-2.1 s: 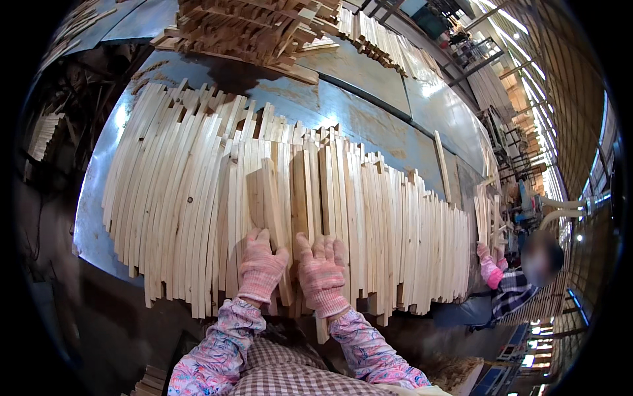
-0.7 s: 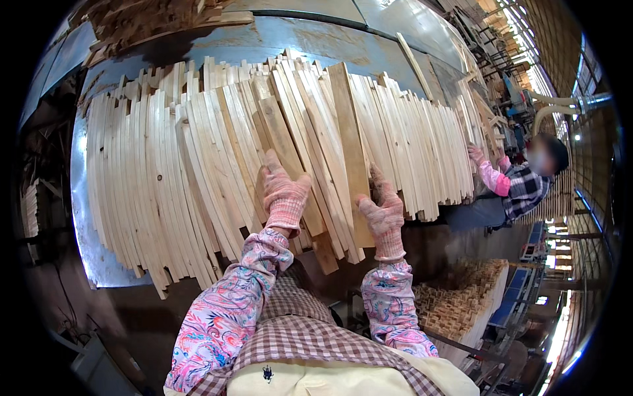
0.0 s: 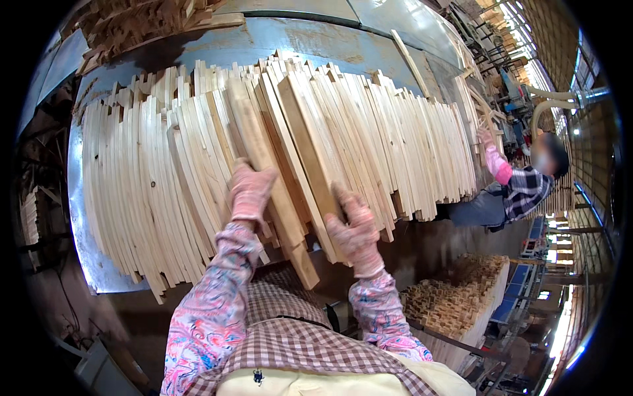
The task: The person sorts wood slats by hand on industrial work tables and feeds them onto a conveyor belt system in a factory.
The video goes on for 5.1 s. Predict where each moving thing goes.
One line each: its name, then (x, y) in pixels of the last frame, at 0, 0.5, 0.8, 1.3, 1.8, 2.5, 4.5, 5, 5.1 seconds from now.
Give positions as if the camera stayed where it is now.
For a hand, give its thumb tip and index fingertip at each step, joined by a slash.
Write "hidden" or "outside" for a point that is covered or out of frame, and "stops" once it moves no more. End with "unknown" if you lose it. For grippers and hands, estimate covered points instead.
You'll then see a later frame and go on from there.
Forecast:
small bundle of wood slats: (269, 178) (250, 191) (245, 193) (247, 187) (254, 182) (291, 162) hidden hidden hidden
tan wood slat: (315, 168) (289, 180) (293, 181) (290, 178) (283, 175) (322, 155) outside outside outside
left hand: (269, 172)/(247, 162) (249, 180)/(234, 168) (247, 178)/(232, 167) (252, 178)/(237, 166) (264, 183)/(237, 155) (293, 174)/(262, 158) (305, 220)/(315, 203) (262, 170)/(266, 153) (263, 173)/(261, 153)
right hand: (332, 217)/(336, 188) (285, 224)/(291, 200) (279, 212)/(285, 193) (292, 206)/(296, 185) (280, 220)/(299, 185) (317, 185)/(330, 156) outside (366, 330)/(378, 327) (360, 274)/(378, 270)

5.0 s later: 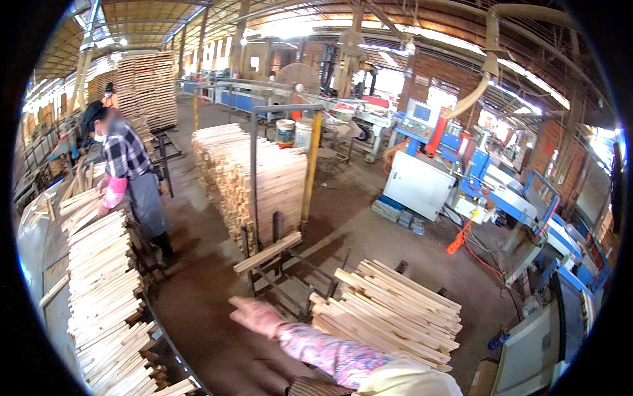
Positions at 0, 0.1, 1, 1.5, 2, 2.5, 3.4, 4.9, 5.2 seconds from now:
left hand: outside outside (154, 395)/outside unknown
right hand: (234, 316)/(234, 300) (188, 343)/(183, 324) outside unknown

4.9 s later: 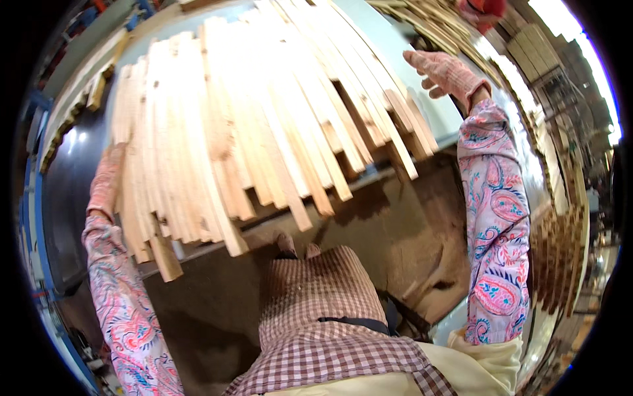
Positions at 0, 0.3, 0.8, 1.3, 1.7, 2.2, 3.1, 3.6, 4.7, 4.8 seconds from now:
wide batch of wood slats: (257, 124) (215, 112) (188, 109) (203, 101) (201, 105) (207, 97) (214, 102) (114, 159) hidden hidden
left hand: (123, 151)/(123, 142) (134, 157)/(125, 153) (142, 144)/(130, 151) (151, 146)/(138, 150) (142, 145)/(131, 149) (141, 143)/(132, 150) (136, 145)/(131, 151) (83, 184)/(84, 185) (73, 326)/(89, 301) (127, 368)/(154, 350)
right hand: (404, 56)/(410, 60) (355, 53)/(375, 54) (370, 59)/(389, 51) (363, 57)/(383, 53) (368, 53)/(385, 60) (378, 49)/(392, 65) (393, 60)/(402, 73) (287, 71)/(307, 77) (144, 300)/(148, 296) (226, 346)/(221, 340)

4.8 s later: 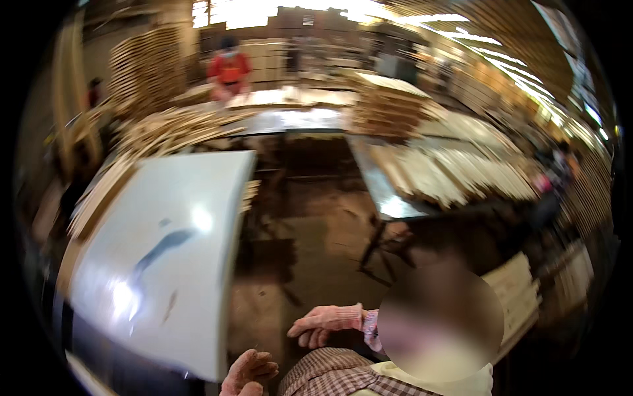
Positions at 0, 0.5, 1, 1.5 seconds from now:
left hand: (254, 386)/(253, 353) (408, 246)/(406, 241) (436, 184)/(430, 191) (451, 180)/(445, 184)
right hand: (294, 328)/(295, 340) (408, 270)/(398, 271) (453, 221)/(451, 223) (496, 196)/(497, 200)

